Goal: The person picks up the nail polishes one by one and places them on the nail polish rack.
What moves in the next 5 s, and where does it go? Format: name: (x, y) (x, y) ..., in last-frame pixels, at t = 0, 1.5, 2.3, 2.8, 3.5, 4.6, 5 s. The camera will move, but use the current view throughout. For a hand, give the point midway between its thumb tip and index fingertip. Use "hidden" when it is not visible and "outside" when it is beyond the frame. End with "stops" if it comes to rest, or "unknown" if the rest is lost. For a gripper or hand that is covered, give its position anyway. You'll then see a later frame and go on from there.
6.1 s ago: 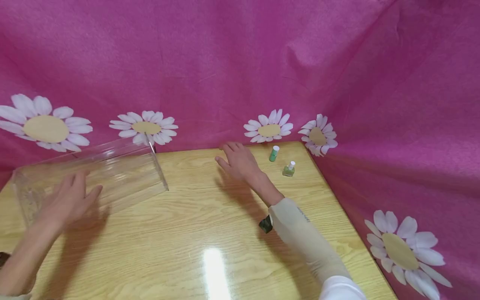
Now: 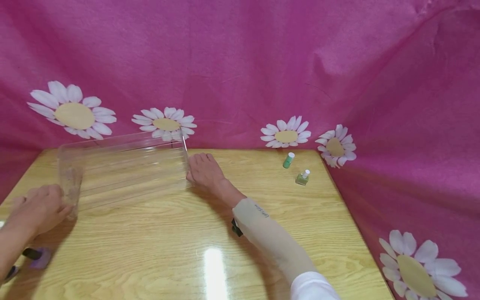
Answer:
clear acrylic nail polish rack: (126, 171) (173, 160) (188, 160) (194, 160) (199, 158) stops
left hand: (76, 202) (126, 182) (143, 180) (149, 177) (155, 176) stops
right hand: (198, 167) (236, 170) (248, 171) (253, 171) stops

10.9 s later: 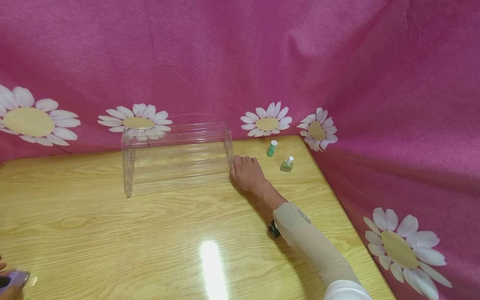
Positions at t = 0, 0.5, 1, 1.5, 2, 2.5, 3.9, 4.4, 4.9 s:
lavender nail polish with black cap: hidden (23, 266) (54, 231) (92, 196) (109, 165) (119, 144) (136, 128) (138, 129) (144, 131)

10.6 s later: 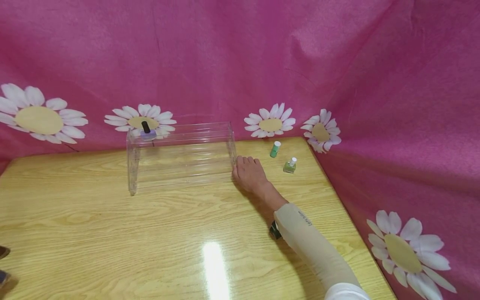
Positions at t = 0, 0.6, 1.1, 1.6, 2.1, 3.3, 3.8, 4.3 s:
navy nail polish with white cap: hidden hidden (70, 192) (98, 170) (120, 156) (165, 127) (175, 125) (177, 121)

